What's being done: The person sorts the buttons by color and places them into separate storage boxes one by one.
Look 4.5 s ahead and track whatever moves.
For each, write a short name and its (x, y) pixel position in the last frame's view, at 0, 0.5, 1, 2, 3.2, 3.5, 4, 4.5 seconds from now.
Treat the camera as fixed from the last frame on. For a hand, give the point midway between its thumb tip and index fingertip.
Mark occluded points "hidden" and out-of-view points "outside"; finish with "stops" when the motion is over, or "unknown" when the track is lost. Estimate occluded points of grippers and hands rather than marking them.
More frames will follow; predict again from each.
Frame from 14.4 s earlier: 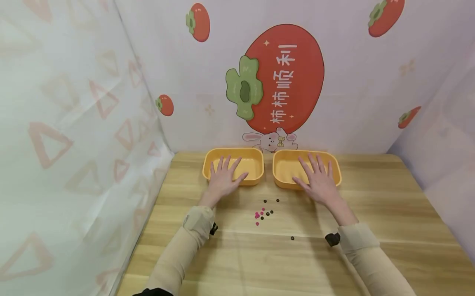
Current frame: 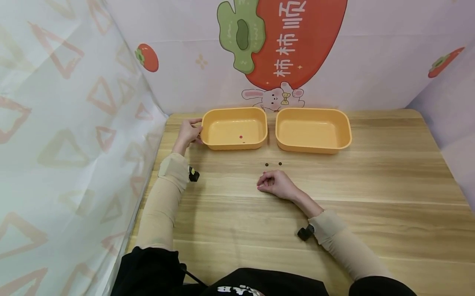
small pink button: (258, 187) (259, 187) (260, 183) (262, 177) (261, 146) (253, 133) (242, 124) (245, 140)
right hand: (258, 189) (260, 189) (261, 182) (263, 179) (261, 146) (254, 131) (241, 122) (240, 123)

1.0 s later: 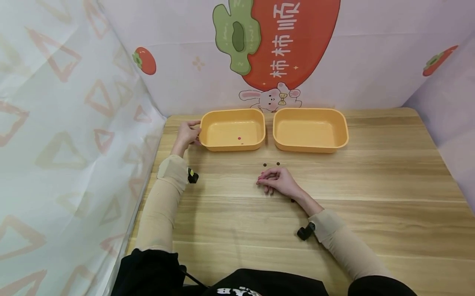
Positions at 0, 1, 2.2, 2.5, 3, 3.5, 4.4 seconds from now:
small pink button: (258, 183) (259, 177) (258, 147) (250, 133) (239, 124) (242, 141) (242, 141)
right hand: (259, 182) (261, 179) (258, 146) (251, 131) (238, 123) (238, 124) (250, 127)

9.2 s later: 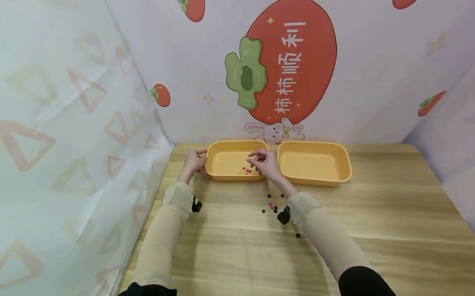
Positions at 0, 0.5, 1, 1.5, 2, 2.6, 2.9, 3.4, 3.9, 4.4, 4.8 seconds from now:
small pink button: (270, 204) (270, 204) (270, 204) (270, 204) (269, 202) (273, 195) (272, 194) (270, 185) (260, 162) (247, 156) (242, 155)
right hand: (248, 158) (259, 161) (270, 190) (268, 201) (269, 204) (273, 196) (273, 193) (269, 187) (259, 161) (247, 155) (241, 153)

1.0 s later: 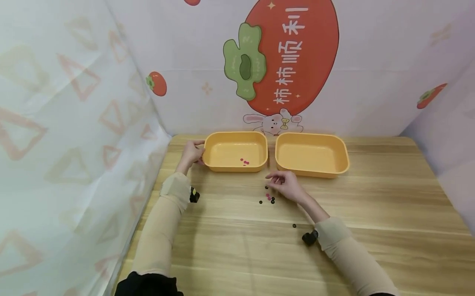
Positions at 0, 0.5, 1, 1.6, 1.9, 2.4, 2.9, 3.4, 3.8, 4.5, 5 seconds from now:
small pink button: (267, 195) (267, 195) (267, 194) (271, 187) (270, 186) (268, 177) (258, 154) (246, 148) (240, 147) hidden hidden
right hand: (267, 182) (266, 193) (267, 197) (271, 188) (270, 186) (267, 179) (257, 153) (245, 147) (239, 146) (248, 147) (268, 168)

